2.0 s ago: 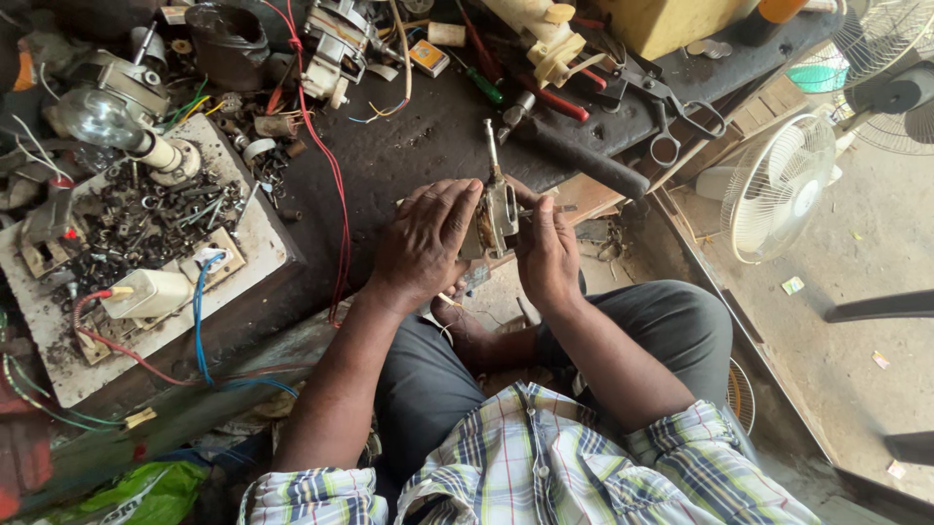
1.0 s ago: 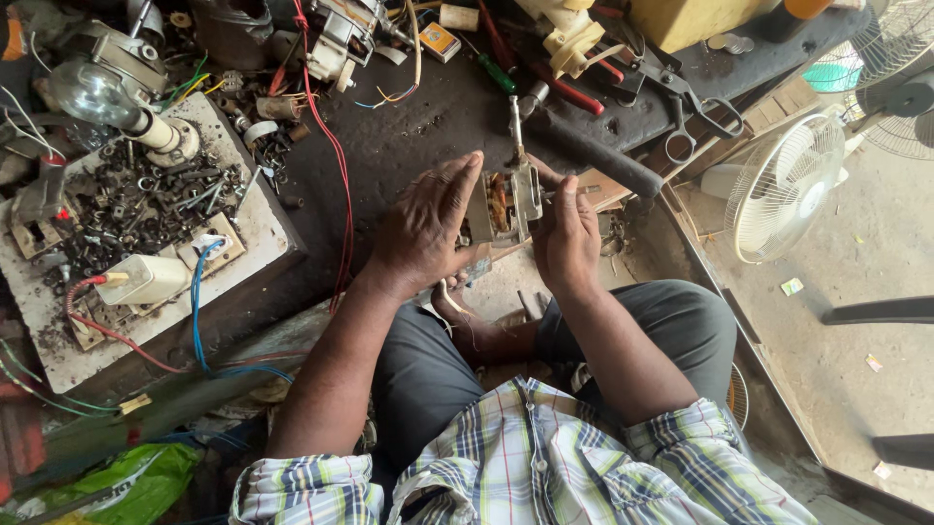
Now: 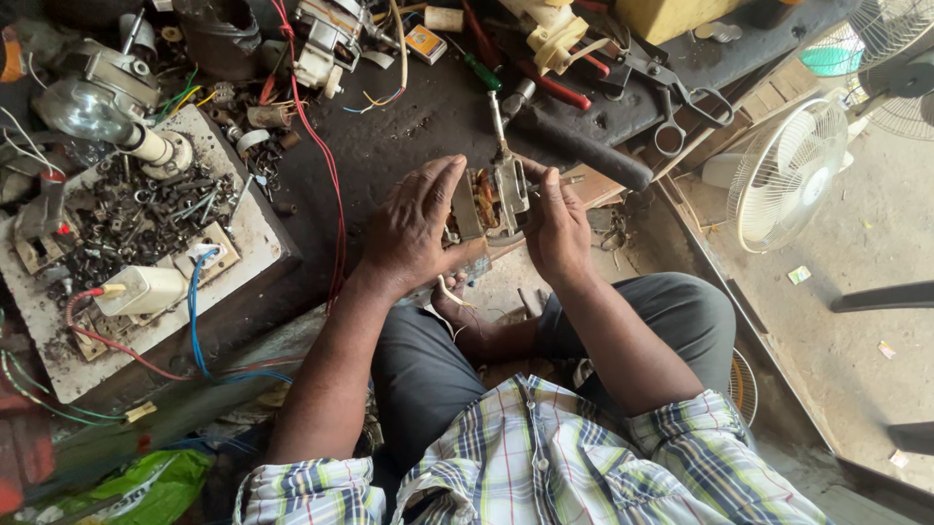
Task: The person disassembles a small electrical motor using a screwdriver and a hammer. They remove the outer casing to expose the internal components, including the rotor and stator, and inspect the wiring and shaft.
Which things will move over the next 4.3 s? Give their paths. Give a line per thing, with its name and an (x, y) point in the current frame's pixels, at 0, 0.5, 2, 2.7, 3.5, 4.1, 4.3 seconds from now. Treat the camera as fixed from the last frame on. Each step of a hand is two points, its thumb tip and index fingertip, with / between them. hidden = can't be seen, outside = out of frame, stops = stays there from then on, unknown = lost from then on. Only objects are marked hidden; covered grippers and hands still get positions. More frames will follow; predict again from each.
small electric motor with copper windings and shaft: (479, 203) (473, 197) (389, 147) (361, 158) (346, 158) stops
metal motor end cover with gearbox: hidden hidden hidden (413, 206) (420, 225) (420, 254) (439, 266)
left hand: (483, 246)/(457, 156) (482, 236)/(451, 144) (413, 186)/(375, 134) (371, 177)/(358, 154) (351, 174)/(350, 150) (343, 175)/(346, 150) (340, 177)/(346, 150)
right hand: (554, 172)/(514, 161) (542, 163)/(507, 155) (431, 136)/(441, 61) (405, 233)/(415, 141) (423, 243)/(425, 181) (444, 264)/(411, 235) (460, 294)/(424, 266)

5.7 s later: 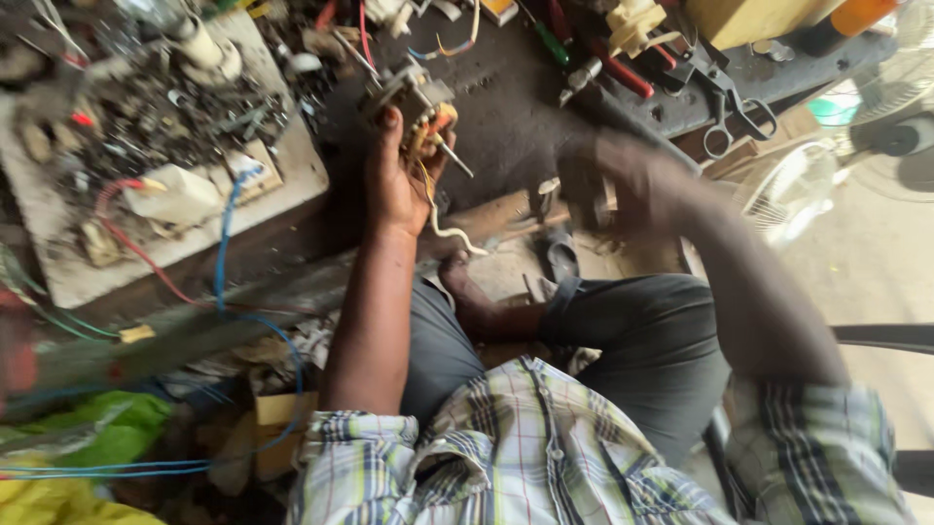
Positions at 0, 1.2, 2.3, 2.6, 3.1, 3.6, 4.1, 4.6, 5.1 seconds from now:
small electric motor with copper windings and shaft: (412, 105) (469, 157) (546, 247) (534, 244) (527, 246) (559, 241) (561, 228) (549, 226) (594, 236)
metal motor end cover with gearbox: (587, 182) (486, 44) stops
left hand: (387, 116)/(413, 101) (412, 170)/(481, 141) (511, 248)/(543, 230) (490, 240)/(537, 224) (487, 250)/(544, 237) (530, 292)/(560, 279) (532, 284)/(523, 273) (528, 278)/(503, 260) (541, 298)/(523, 236)
right hand: (584, 212)/(562, 154) (520, 239)/(556, 172) (536, 299)/(584, 214) (534, 289)/(576, 230) (539, 293)/(554, 211) (548, 280)/(598, 206) (553, 282)/(629, 201) (534, 297)/(602, 191) (581, 285)/(630, 192)

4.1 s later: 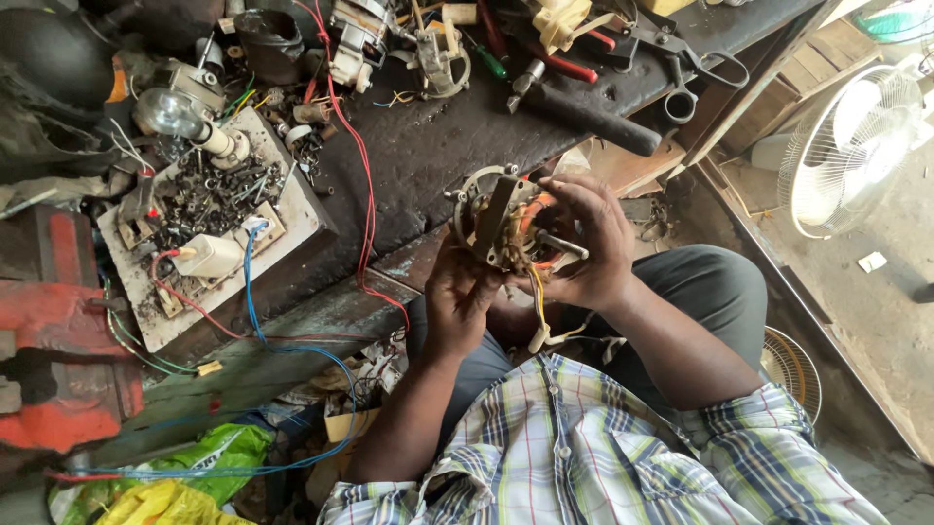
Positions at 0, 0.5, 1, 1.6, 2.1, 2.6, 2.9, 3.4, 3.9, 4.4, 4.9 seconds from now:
small electric motor with copper windings and shaft: (509, 222) (505, 221) (542, 223) (532, 262) (536, 277) (545, 274) (546, 273) (548, 270) (556, 259) stops
left hand: (495, 279)/(490, 270) (501, 274)/(475, 261) (505, 292)/(479, 236) (527, 331)/(485, 219) (523, 345)/(488, 235) (524, 340)/(486, 238) (523, 340)/(484, 238) (532, 338)/(485, 242) (552, 331)/(488, 237) (548, 335)/(489, 241) (539, 337)/(487, 243)
right hand: (510, 274)/(559, 183) (498, 292)/(535, 179) (534, 273)/(567, 174) (538, 316)/(555, 213) (545, 336)/(558, 225) (553, 328)/(567, 224) (554, 325)/(570, 222) (559, 321)/(566, 223) (577, 305)/(568, 218) (578, 308)/(571, 222) (568, 312)/(570, 224)

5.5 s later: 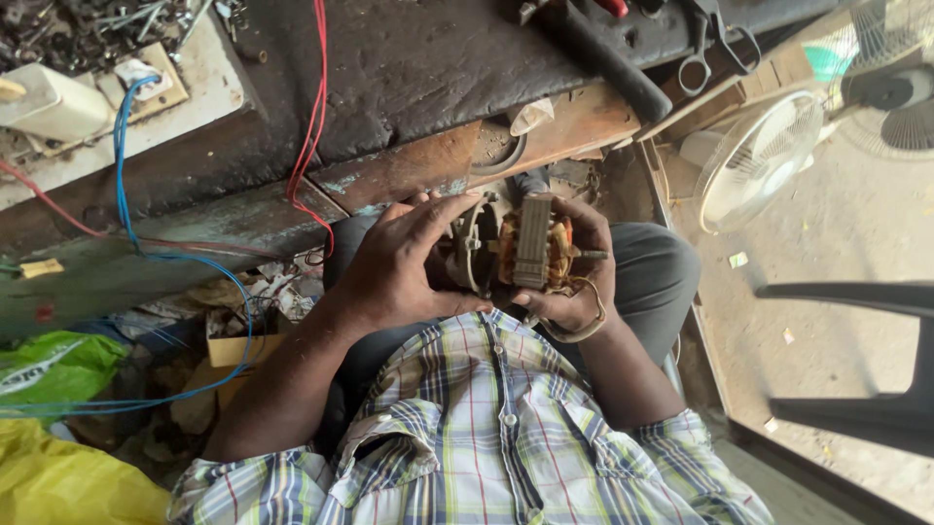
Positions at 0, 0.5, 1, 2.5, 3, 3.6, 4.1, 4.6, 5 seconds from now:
small electric motor with copper windings and shaft: (530, 245) (536, 240) (537, 242) (492, 256) (493, 256) (501, 245) (493, 245) (498, 242) (501, 239)
left hand: (489, 308)/(474, 191) (495, 310)/(478, 194) (500, 311)/(482, 193) (475, 323)/(462, 209) (486, 323)/(462, 208) (490, 315)/(468, 202) (488, 308)/(467, 213) (493, 307)/(470, 210) (499, 301)/(475, 207)
right hand: (522, 303)/(560, 204) (528, 294)/(555, 201) (528, 296)/(558, 203) (490, 323)/(560, 206) (483, 320)/(587, 199) (487, 303)/(577, 193) (481, 308)/(561, 199) (484, 298)/(566, 190) (486, 294)/(565, 193)

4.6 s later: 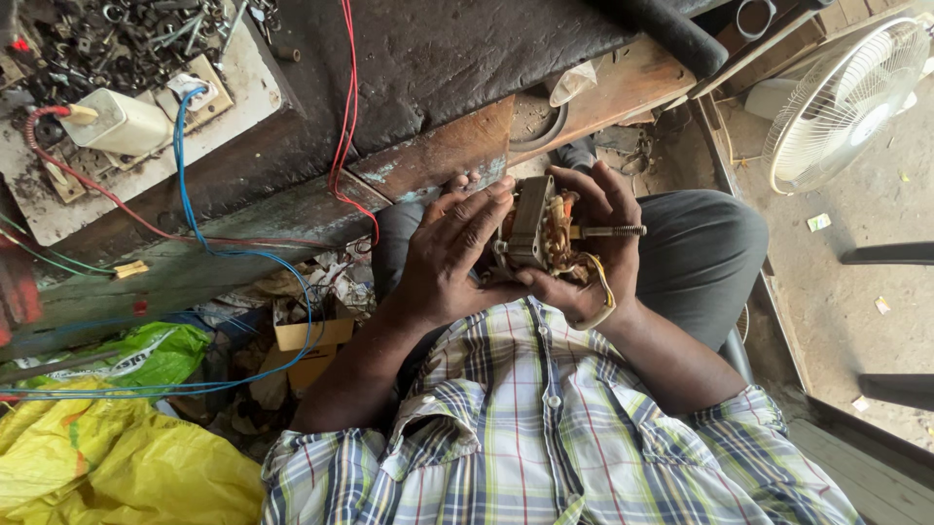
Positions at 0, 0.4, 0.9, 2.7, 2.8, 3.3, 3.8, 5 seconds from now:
small electric motor with copper windings and shaft: (536, 225) (539, 222) (516, 219) (523, 108) (526, 105) (403, 134) (368, 21) (512, 16)
round slotted motor housing: hidden hidden hidden hidden hidden outside (496, 76) (493, 65)
left hand: (535, 291)/(504, 195) (540, 284)/(510, 191) (531, 282)/(483, 172) (521, 172)/(486, 84) (524, 173)/(477, 67) (413, 220)/(368, 95) (399, 153)/outside (508, 138)/outside
right hand: (525, 282)/(605, 165) (527, 278)/(604, 168) (500, 278)/(548, 148) unknown

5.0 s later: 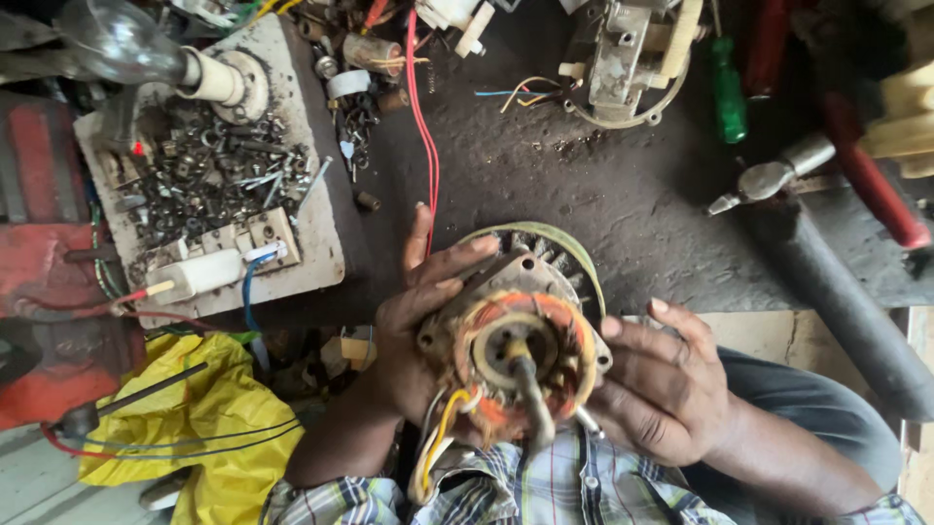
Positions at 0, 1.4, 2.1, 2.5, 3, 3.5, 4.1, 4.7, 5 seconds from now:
small electric motor with copper windings and shaft: (514, 350) (469, 316) (474, 395) (486, 400) (482, 399) (470, 398) (461, 390) (449, 386) (450, 381)
round slotted motor housing: (534, 284) (484, 346) (502, 331) stops
left hand: (488, 437)/(458, 284) (491, 404)/(400, 285) (421, 466)/(390, 464) (461, 429)/(447, 421) (454, 431)/(445, 430) (432, 411)/(425, 412) (417, 399)/(406, 397) (405, 405)/(389, 402) (416, 406)/(401, 403)
right hand: (578, 404)/(593, 377) (533, 369)/(555, 314) (548, 385)/(643, 324) (561, 395)/(662, 342) (589, 395)/(687, 343) (585, 403)/(683, 355) (541, 460)/(562, 459) (488, 440)/(474, 421) (480, 441)/(471, 418)

